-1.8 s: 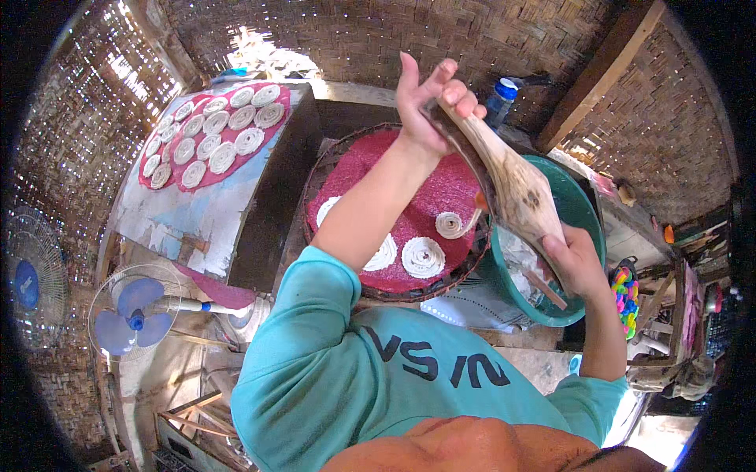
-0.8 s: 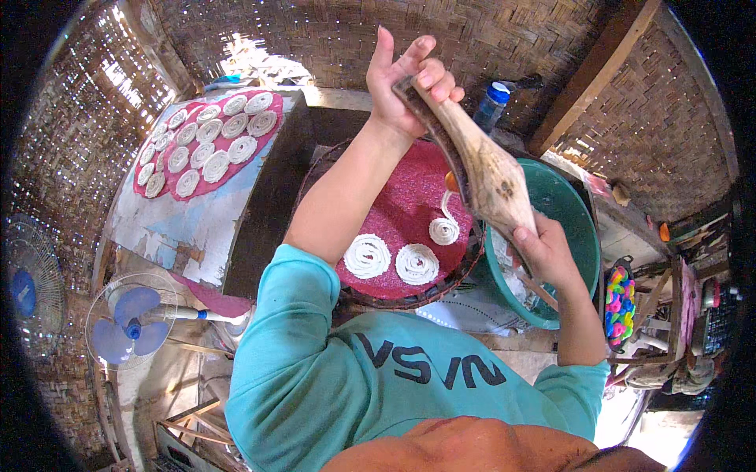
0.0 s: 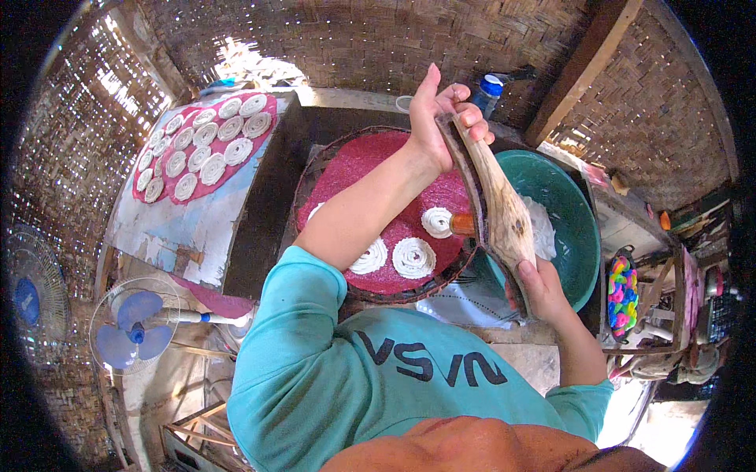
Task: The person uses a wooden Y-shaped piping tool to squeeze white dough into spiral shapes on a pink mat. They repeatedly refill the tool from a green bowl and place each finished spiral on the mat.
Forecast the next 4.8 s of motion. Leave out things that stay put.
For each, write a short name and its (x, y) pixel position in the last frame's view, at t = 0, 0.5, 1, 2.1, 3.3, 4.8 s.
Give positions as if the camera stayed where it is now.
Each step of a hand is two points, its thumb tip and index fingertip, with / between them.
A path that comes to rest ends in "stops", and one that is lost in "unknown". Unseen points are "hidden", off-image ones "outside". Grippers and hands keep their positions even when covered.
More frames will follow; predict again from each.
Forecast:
dark wooden press handle with orange barrel: (476, 221) (480, 218) (482, 224) (518, 221) (436, 218) (196, 209)
light wooden press handle with white plunger: (506, 218) (511, 218) (510, 224) (543, 226) (611, 308) (252, 204)
left hand: (427, 64)/(460, 94) (457, 169)/(459, 200) (460, 197)/(453, 218) (467, 218)/(484, 195) (438, 238)/(450, 208) (177, 224)/(197, 186)
right hand: (524, 261)/(509, 273) (528, 250)/(498, 273) (524, 257)/(501, 273) (551, 258)/(521, 266) (663, 315)/(678, 309) (539, 289)/(539, 289)

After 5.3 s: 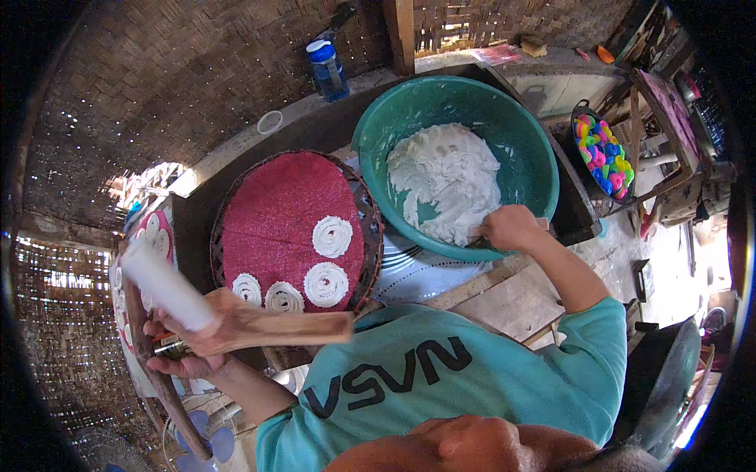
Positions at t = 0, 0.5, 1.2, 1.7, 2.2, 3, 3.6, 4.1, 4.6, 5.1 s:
dark wooden press handle with orange barrel: (151, 352) (325, 256) (417, 230) (381, 203) (412, 206) (387, 153) (388, 160) (386, 155) (303, 178) (271, 267)
light wooden press handle with white plunger: (215, 324) (371, 284) (442, 270) (412, 261) (446, 244) (435, 200) (432, 198) (425, 212) (386, 235) (426, 287)
flat wooden spatula: (502, 231) (520, 165) (517, 192) (516, 163) (493, 184) (468, 164) (462, 165) (467, 171) (502, 168) (504, 187)
left hand: (152, 370)/(146, 328) (353, 256)/(342, 217) (422, 252)/(410, 211) (403, 224)/(396, 187) (424, 232)/(412, 189) (396, 162)/(386, 138) (384, 143)/(391, 135) (388, 143)/(401, 136) (353, 196)/(340, 166) (309, 276)/(276, 192)
right hand: (490, 235)/(493, 231) (575, 210)/(560, 182) (471, 262)/(460, 237) (585, 247)/(597, 217) (481, 246)/(487, 224) (505, 210)/(513, 197) (490, 194)/(498, 183) (485, 195)/(495, 186) (506, 188)/(516, 177) (498, 290)/(382, 225)

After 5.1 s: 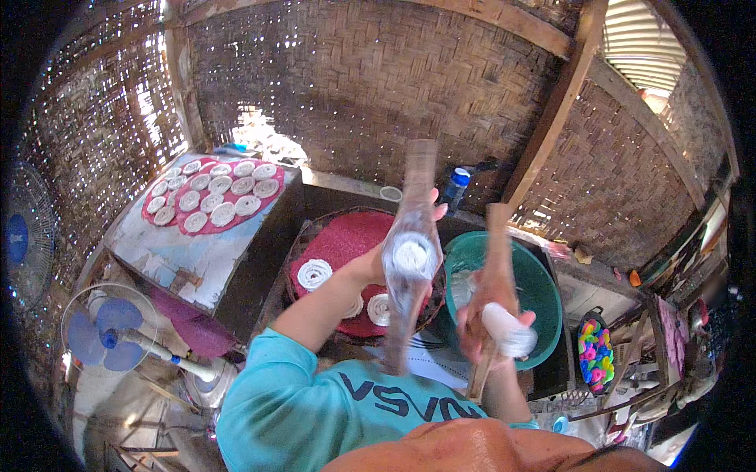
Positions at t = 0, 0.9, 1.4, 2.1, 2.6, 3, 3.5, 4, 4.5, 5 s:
dark wooden press handle with orange barrel: (410, 256) (431, 307) (435, 294) (455, 276) (436, 255) (415, 252) (415, 254) (432, 249) (451, 257) (454, 260)
light wooden press handle with white plunger: (494, 313) (462, 307) (498, 284) (493, 261) (469, 244) (452, 245) (451, 251) (470, 252) (490, 261) (492, 264)
flat wooden spatula: (523, 326) (515, 350) stops
left hand: (431, 275)/(450, 223) (421, 318)/(428, 300) (428, 229)/(481, 171) (434, 180)/(466, 182) (397, 165)/(432, 164) (372, 152)/(415, 156) (380, 240)/(378, 256) (388, 282)/(387, 289) (403, 311)/(395, 301) (405, 321)/(399, 295)
right hand: (535, 319)/(487, 273) (426, 350)/(468, 299) (518, 347)/(450, 321) (517, 293)/(474, 292) (490, 278)/(461, 270) (471, 286)/(438, 273) (461, 293)/(433, 271) (475, 294)/(446, 268) (491, 303)/(464, 276) (493, 306)/(467, 279)

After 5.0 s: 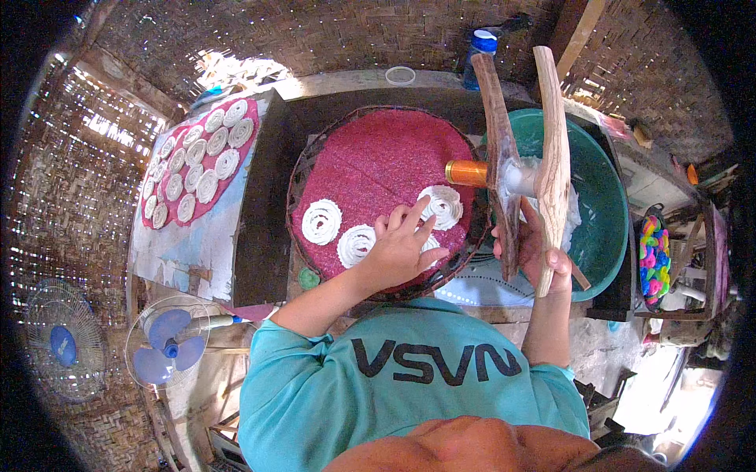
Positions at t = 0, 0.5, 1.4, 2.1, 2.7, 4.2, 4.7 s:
dark wooden press handle with orange barrel: (496, 175) (502, 177) (519, 179) (452, 244) (402, 185) (379, 203) (360, 161)
light wooden press handle with white plunger: (552, 181) (555, 186) (576, 188) (520, 215) (436, 155) (424, 190) (416, 145)
left hand: (442, 256)/(431, 220) (433, 262)/(431, 226) (463, 239)/(456, 202) (411, 132)/(436, 23) (309, 90)/(342, 74) (224, 113)/(267, 90) (191, 28)/(224, 2)
right hand: (553, 255)/(517, 196) (557, 258)/(521, 199) (568, 268)/(535, 201) (574, 260)/(476, 252) (472, 187)/(444, 188) (489, 243)/(460, 215) (480, 226)/(447, 178)

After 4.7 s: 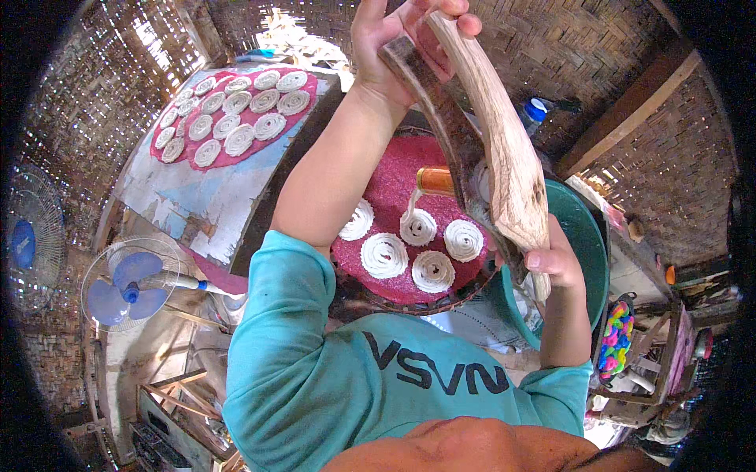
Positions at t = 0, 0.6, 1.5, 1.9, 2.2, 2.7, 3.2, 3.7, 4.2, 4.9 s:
dark wooden press handle with orange barrel: (465, 179) (474, 241) (471, 236) (473, 221) (482, 216) (496, 219) (439, 199) (420, 175) (405, 170) (409, 163)
light wooden press handle with white plunger: (516, 186) (522, 241) (504, 244) (503, 231) (510, 226) (525, 228) (483, 195) (439, 154) (425, 147) (439, 145)
left hand: outside (412, 44)/(458, 70) (472, 172)/(479, 186) (449, 198)/(448, 217) (452, 192)/(441, 220) (430, 231)/(432, 224) (369, 35)/(452, 43) (338, 73)/(372, 66) (308, 71)/(343, 62) (289, 55)/(331, 44)
right hand: (530, 263)/(497, 218) (533, 306)/(502, 265) (512, 305)/(494, 275) (504, 292)/(492, 262) (511, 280)/(496, 259) (525, 282)/(505, 260) (512, 227)/(466, 222) (464, 167)/(446, 198) (450, 173)/(449, 201) (468, 182)/(470, 188)

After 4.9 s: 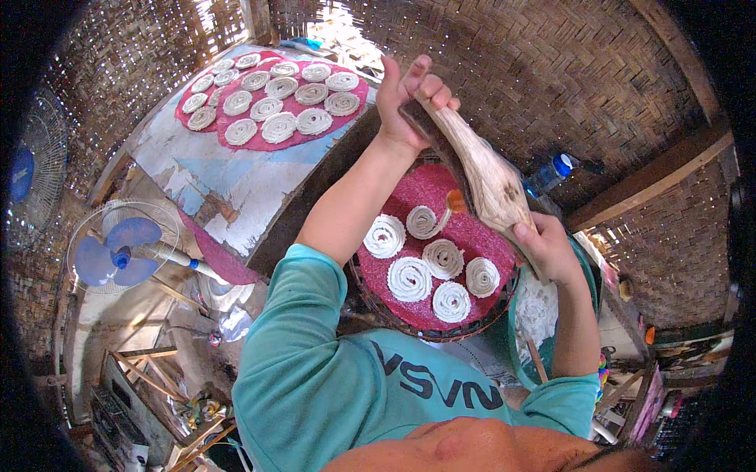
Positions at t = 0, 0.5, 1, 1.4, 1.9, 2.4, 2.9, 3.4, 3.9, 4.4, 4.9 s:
dark wooden press handle with orange barrel: (465, 198) (454, 208) (467, 213) (450, 205) (472, 200) (490, 209) (474, 203) (321, 271) (348, 255) (506, 321) (521, 294)
light wooden press handle with white plunger: (496, 189) (484, 199) (495, 211) (479, 209) (496, 202) (514, 213) (501, 206) (319, 225) (364, 237) (550, 354) (621, 390)
left hand: (372, 57)/(419, 61) (358, 55)/(409, 65) (397, 70)/(452, 80) (446, 190)/(447, 196) (437, 181)/(428, 198) (420, 209)/(421, 204) (436, 216)/(445, 181) (359, 233)/(348, 214) (380, 254)/(371, 236) (491, 325)/(502, 312) (523, 327)/(537, 301)
right hand: (511, 227)/(506, 231) (498, 235)/(492, 240) (503, 247)/(502, 241) (487, 247)/(489, 238) (500, 237)/(496, 236) (516, 250)/(508, 248) (496, 248)/(488, 242) (468, 259)/(461, 252) (478, 245)/(484, 224) (528, 360)/(572, 330) (640, 416)/(650, 418)

